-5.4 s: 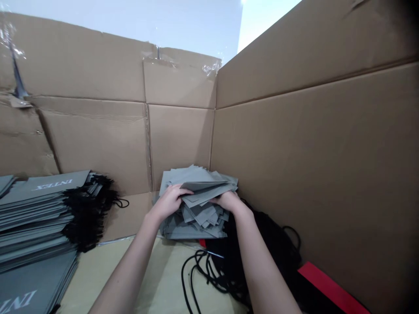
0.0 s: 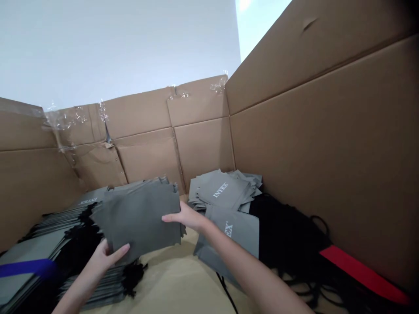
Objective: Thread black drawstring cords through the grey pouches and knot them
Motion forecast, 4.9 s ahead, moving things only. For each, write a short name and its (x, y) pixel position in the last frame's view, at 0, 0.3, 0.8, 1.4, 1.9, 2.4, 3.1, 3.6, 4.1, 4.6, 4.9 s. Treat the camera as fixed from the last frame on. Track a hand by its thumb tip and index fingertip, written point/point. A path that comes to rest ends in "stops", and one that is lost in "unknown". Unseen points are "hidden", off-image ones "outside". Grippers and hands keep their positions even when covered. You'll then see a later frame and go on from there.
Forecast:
stack of grey pouches: (139, 219) (164, 253) (160, 253) (167, 266) (163, 267) (166, 264) (158, 262) (171, 259) (173, 262) (182, 273) (185, 266)
grey INTEX pouch: (232, 232) (232, 232) (229, 237) (228, 192) (222, 189) (224, 176) stops
left hand: (129, 238)/(126, 228) (147, 267)/(144, 253) (140, 259)/(141, 253) (146, 262)/(146, 257) (141, 262)/(142, 259) (142, 256)/(143, 257) (134, 254)/(134, 246) (143, 264)/(138, 250) (146, 255)/(140, 241) (143, 272)/(142, 266) (178, 301)/(188, 285)
right hand: (163, 220)/(161, 205) (187, 265)/(176, 235) (227, 272)/(215, 250) (232, 213)/(216, 209) (213, 226)/(203, 210) (213, 203)/(206, 191) (201, 234)/(194, 230) (184, 257)/(190, 226) (189, 254)/(197, 224) outside/(171, 285) (207, 255)/(197, 251)

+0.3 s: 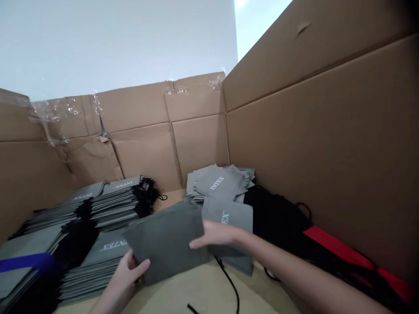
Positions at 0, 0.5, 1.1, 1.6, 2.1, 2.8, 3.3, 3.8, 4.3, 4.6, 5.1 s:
stack of grey pouches: (167, 242) (162, 243) (168, 254) (165, 255) (168, 251) (161, 250) (173, 246) (175, 249) (184, 259) (186, 253) (180, 252)
grey INTEX pouch: (228, 222) (227, 225) (226, 185) (220, 182) (221, 170) stops
left hand: (152, 253)/(148, 242) (144, 247)/(144, 243) (150, 250)/(149, 246) (144, 250)/(145, 248) (146, 244)/(146, 246) (138, 243)/(137, 236) (149, 251)/(142, 239) (152, 243)/(144, 231) (150, 258)/(149, 252) (182, 282)/(191, 268) (182, 265)/(184, 239)
right hand: (191, 249)/(179, 223) (225, 256)/(214, 238) (230, 204)/(215, 201) (211, 217)/(201, 202) (211, 196)/(204, 185) (202, 223)/(195, 219) (188, 243)/(191, 216) (192, 240)/(198, 214) (182, 295)/(174, 269) (208, 241)/(198, 239) (190, 241)/(191, 246)

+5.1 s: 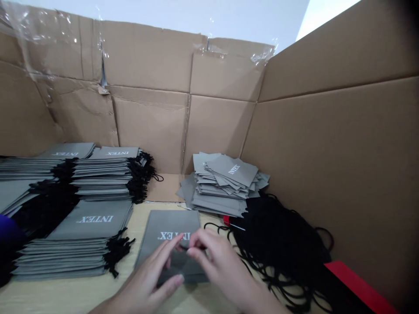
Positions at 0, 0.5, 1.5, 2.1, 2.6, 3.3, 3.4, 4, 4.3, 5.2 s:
black drawstring cord: (185, 249) (140, 223) (63, 238) (73, 241) (83, 240) (91, 238) (92, 237) (91, 240) (93, 238) (114, 257)
thin metal threading needle: (237, 227) (237, 227) hidden (187, 199) (175, 235) (176, 239) (175, 239) (174, 244) (171, 244) (220, 254)
left hand: (178, 270)/(184, 237) (109, 201)/(115, 206) (131, 204)/(135, 210) (148, 221)/(154, 229) (154, 231)/(162, 235) (156, 234)/(159, 249) (156, 237)/(156, 255) (154, 240)/(158, 238) (155, 229)/(154, 243) (166, 246)/(163, 264)
right hand: (193, 244)/(194, 250) (174, 228)/(173, 230) (199, 204)/(196, 205) (206, 208)/(204, 211) (196, 244)/(192, 253) (198, 248)/(195, 258) (198, 248)/(195, 258) (202, 251)/(191, 257) (198, 252)/(184, 254) (154, 283)/(153, 272)

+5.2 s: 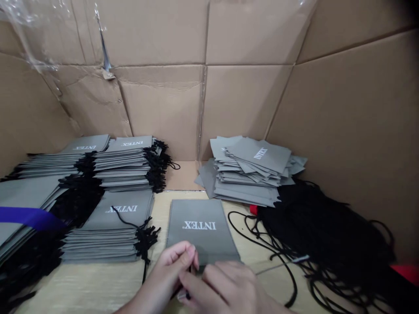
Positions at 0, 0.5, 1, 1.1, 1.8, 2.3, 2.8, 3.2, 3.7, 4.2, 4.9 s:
grey INTEX pouch: (200, 234) (200, 234) (200, 234) (200, 234) (200, 231) (202, 232) (210, 235) (206, 234) (201, 233) (202, 227) (210, 240)
black drawstring cord: (145, 257) (242, 256) (233, 263) (234, 268) (239, 285) (244, 285) (252, 290) (249, 299) (242, 289) (252, 297) (248, 304)
thin metal threading needle: (272, 268) (361, 218) (292, 232) (293, 234) (314, 251) (319, 259) (318, 263) (318, 270) (312, 270) (246, 255) (342, 297)
left hand: (196, 245)/(195, 262) (220, 255)/(226, 255) (233, 262)/(228, 258) (232, 257)/(228, 257) (230, 261)/(236, 258) (231, 256)/(242, 253) (240, 260)/(250, 261) (226, 254)/(235, 264) (230, 248)/(238, 258) (239, 252)/(243, 254) (231, 257)/(235, 263)
right hand: (192, 292)/(187, 274) (276, 210)/(267, 210) (250, 256)/(242, 249) (250, 260)/(240, 250) (264, 264)/(241, 248) (257, 259)/(237, 241) (254, 258)/(247, 257) (246, 265)/(248, 256) (258, 263)/(249, 263) (254, 259)/(255, 273) (257, 272)/(253, 273)

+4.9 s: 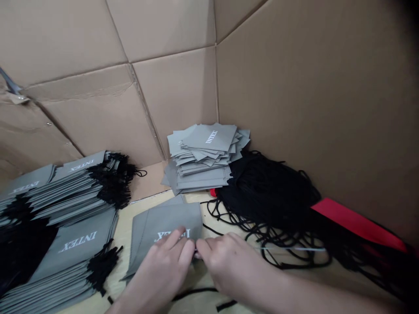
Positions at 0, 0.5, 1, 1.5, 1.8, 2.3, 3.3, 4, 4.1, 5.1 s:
grey INTEX pouch: (169, 239) (167, 234) (161, 238) (169, 209) (159, 222) (159, 207) (172, 216) (173, 210) (171, 215) (173, 216)
black drawstring cord: (196, 290) (198, 265) (201, 282) (205, 232) (208, 231) (202, 232) (210, 235) stops
thin metal threading needle: (272, 249) (257, 231) (233, 221) (212, 212) (201, 207) hidden hidden hidden (136, 210) (133, 213)
left hand: (180, 250)/(188, 253) (175, 239)/(180, 245) (180, 243)/(179, 251) (120, 210)/(125, 216) (123, 202)/(128, 205) (126, 200)/(127, 206) (146, 212)/(151, 211) (141, 208)/(142, 210) (134, 204)/(135, 212) (130, 197)/(129, 209)
right hand: (206, 254)/(203, 257) (205, 241)/(205, 245) (211, 237)/(207, 243) (214, 200)/(208, 199) (217, 200)/(210, 205) (218, 197)/(211, 199) (207, 205)/(206, 207) (205, 207)/(212, 213) (202, 210)/(210, 216) (204, 212)/(210, 217)

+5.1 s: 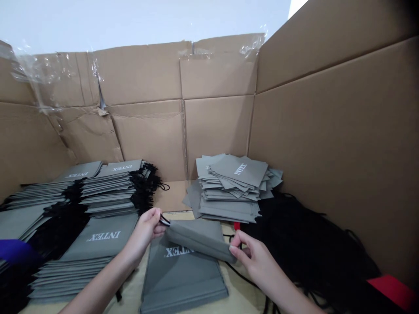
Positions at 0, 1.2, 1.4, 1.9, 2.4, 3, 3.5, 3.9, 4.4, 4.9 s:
grey INTEX pouch: (199, 239) (205, 234) (202, 234) (218, 217) (213, 224) (208, 235) (203, 235) stops
black drawstring cord: (240, 275) (234, 271) (233, 270) (230, 265) (233, 266) (232, 265) (227, 264) (227, 264) (227, 264) (238, 260)
black drawstring cord: hidden hidden hidden (259, 313) outside (185, 283) (187, 298) (186, 295) (184, 306) (192, 286)
thin metal threading needle: (164, 223) (168, 218) (169, 224) (186, 202) (178, 209) (172, 225) (165, 233) (164, 237) (166, 245) hidden
left hand: (167, 208)/(161, 219) (163, 221)/(169, 219) (167, 219)/(167, 226) (192, 257)/(179, 261) outside (162, 227)/(159, 230) (159, 229)/(158, 228) (159, 234)/(163, 228) (154, 229)/(149, 236) (158, 238)/(161, 219)
right hand: (231, 245)/(236, 253) (234, 239)/(240, 247) (234, 239)/(238, 247) (252, 226)/(252, 232) (246, 230)/(246, 235) (241, 237)/(242, 243) (236, 240)/(237, 247) (238, 240)/(239, 249) (242, 241)/(241, 249) (242, 241)/(240, 250)

